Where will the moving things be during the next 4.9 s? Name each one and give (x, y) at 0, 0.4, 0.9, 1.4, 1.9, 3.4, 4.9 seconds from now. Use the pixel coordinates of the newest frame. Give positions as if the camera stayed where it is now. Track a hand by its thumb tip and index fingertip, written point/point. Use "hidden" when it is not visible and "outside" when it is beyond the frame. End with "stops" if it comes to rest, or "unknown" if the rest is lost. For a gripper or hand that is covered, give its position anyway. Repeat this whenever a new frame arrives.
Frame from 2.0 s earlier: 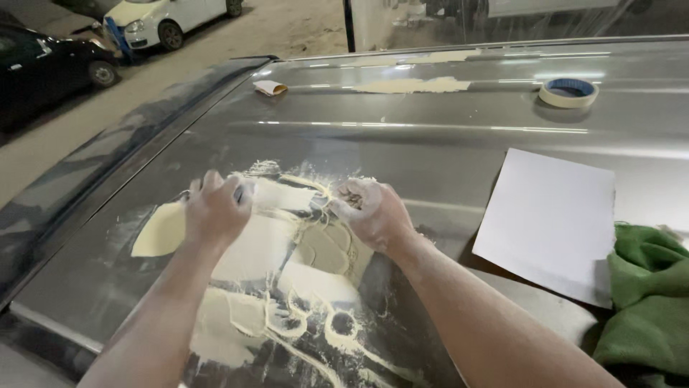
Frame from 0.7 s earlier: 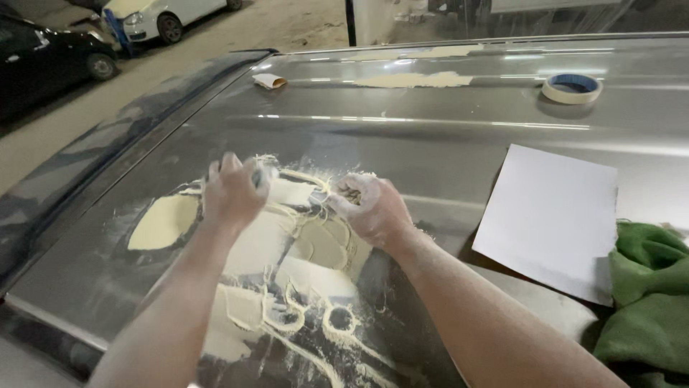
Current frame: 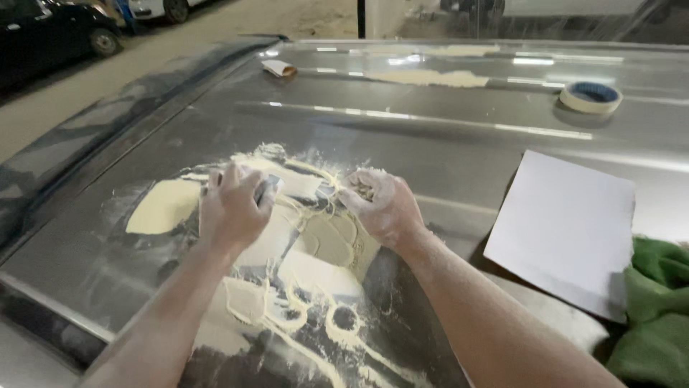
dark sanding block wrapped in sandpaper: (250, 194) (256, 194) (270, 191) (261, 188) (257, 184) (232, 175) (256, 195)
left hand: (272, 182)/(263, 171) (276, 187)/(270, 181) (290, 183)/(286, 168) (283, 185)/(278, 177) (278, 177)/(273, 172) (252, 169)/(245, 161) (283, 188)/(278, 173)
right hand: (344, 191)/(347, 183) (346, 192)/(354, 185) (358, 191)/(362, 186) (353, 188)/(358, 178) (354, 190)/(358, 187) (345, 190)/(348, 187) (342, 190)/(345, 186)

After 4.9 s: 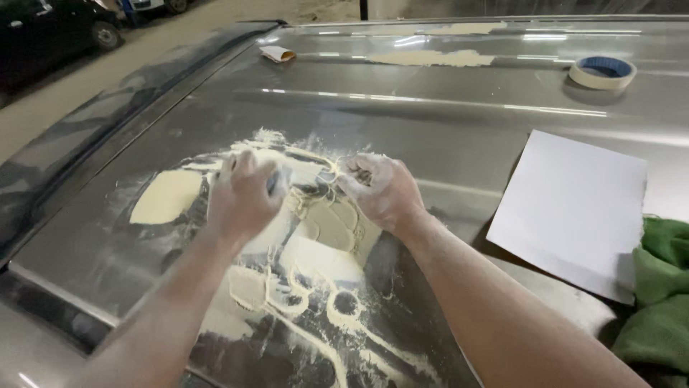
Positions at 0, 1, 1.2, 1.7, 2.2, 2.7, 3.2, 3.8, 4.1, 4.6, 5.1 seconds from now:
dark sanding block wrapped in sandpaper: (258, 185) (256, 146) (257, 177) (247, 182) (230, 171) (237, 161) (255, 152) (276, 178) (293, 161) (296, 178) (290, 193)
left hand: (285, 177)/(280, 162) (270, 149)/(264, 142) (272, 170)/(263, 164) (269, 172)/(264, 162) (253, 165)/(248, 155) (260, 156)/(253, 156) (274, 157)/(268, 148) (299, 169)/(294, 164) (313, 165)/(308, 152) (314, 173)/(310, 158) (311, 182)/(305, 165)
right hand: (343, 178)/(348, 174) (343, 178)/(349, 170) (342, 179)/(350, 172) (342, 176)/(349, 167) (341, 174)/(352, 159) (341, 174)/(348, 169) (343, 176)/(349, 169) (339, 174)/(342, 166) stops

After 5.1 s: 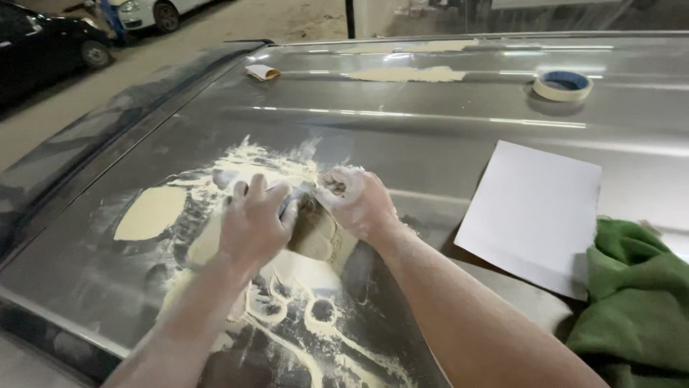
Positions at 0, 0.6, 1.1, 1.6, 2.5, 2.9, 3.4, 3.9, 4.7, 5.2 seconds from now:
dark sanding block wrapped in sandpaper: (270, 209) (209, 220) (195, 237) (195, 237) (195, 237) (195, 237) (211, 218) (145, 211) (168, 220) (152, 224)
left hand: (294, 197)/(287, 181) (236, 222)/(225, 201) (311, 231)/(301, 202) (361, 309)/(341, 277) (283, 272)/(246, 236) (245, 312)/(183, 279) (248, 228)/(181, 186) (170, 213)/(152, 189) (192, 207)/(185, 191) (181, 207)/(169, 188)
right hand: (316, 189)/(324, 181) (318, 188)/(320, 180) (324, 173)/(326, 172) (314, 172)/(318, 170) (311, 174)/(313, 170) (315, 175)/(321, 174) (327, 173)/(330, 174) (328, 179)/(332, 172) (336, 184)/(340, 180) (341, 186)/(346, 180)

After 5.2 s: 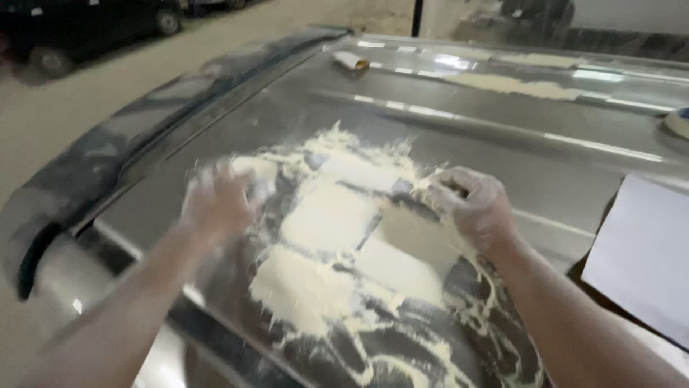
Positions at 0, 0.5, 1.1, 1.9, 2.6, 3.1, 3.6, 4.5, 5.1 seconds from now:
dark sanding block wrapped in sandpaper: (237, 192) (220, 163) (249, 175) (235, 159) (212, 170) (205, 178) (201, 216) (198, 206) (200, 192)
left hand: (264, 181)/(254, 160) (251, 169)/(241, 159) (272, 175)/(259, 161) (264, 151)/(246, 143) (251, 171)/(235, 156) (232, 183)/(213, 170) (223, 211)/(210, 201) (226, 202)/(208, 191) (231, 190)/(213, 176)

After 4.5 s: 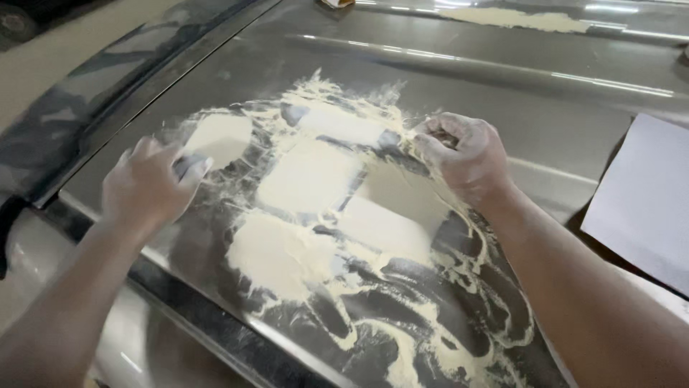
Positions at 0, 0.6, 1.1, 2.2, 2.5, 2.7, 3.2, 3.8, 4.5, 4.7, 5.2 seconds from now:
dark sanding block wrapped in sandpaper: (170, 170) (173, 154) (188, 169) (217, 131) (223, 148) (217, 146) (206, 149) (181, 127) (278, 273) (218, 223) (306, 291)
left hand: (200, 165)/(181, 153) (204, 151)/(184, 137) (224, 162)/(205, 140) (245, 129)/(229, 116) (251, 145)/(237, 130) (253, 143)/(229, 124) (232, 148)/(216, 130) (209, 123)/(188, 119) (293, 260)/(281, 240) (279, 205)/(262, 192) (328, 224)/(290, 201)
right hand: (420, 141)/(421, 142) (418, 143)/(418, 143) (421, 140)/(421, 145) (416, 138)/(420, 135) (413, 141)/(414, 137) (411, 137)/(414, 127) (408, 137)/(409, 132) (407, 142)/(414, 138) (404, 136)/(412, 134) (404, 136)/(408, 132) (377, 149)/(380, 151)

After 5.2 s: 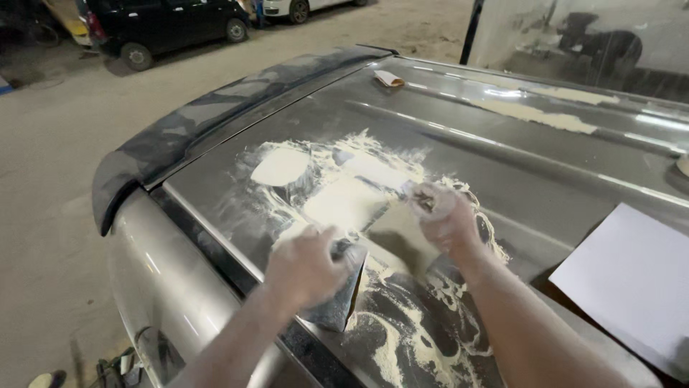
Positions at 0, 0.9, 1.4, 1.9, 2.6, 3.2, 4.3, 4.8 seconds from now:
left hand: (358, 248)/(332, 226) (306, 157)/(297, 165) (301, 163)/(294, 175) (304, 164)/(299, 174) (299, 165)/(291, 174) (304, 170)/(296, 179) (303, 169)/(292, 172) (308, 185)/(295, 178)
right hand: (408, 200)/(410, 203) (371, 226)/(371, 220) (368, 228)/(369, 222) (368, 231)/(370, 222) (360, 227)/(360, 217) (364, 230)/(365, 222) (355, 226)/(358, 221) (363, 228)/(365, 218)

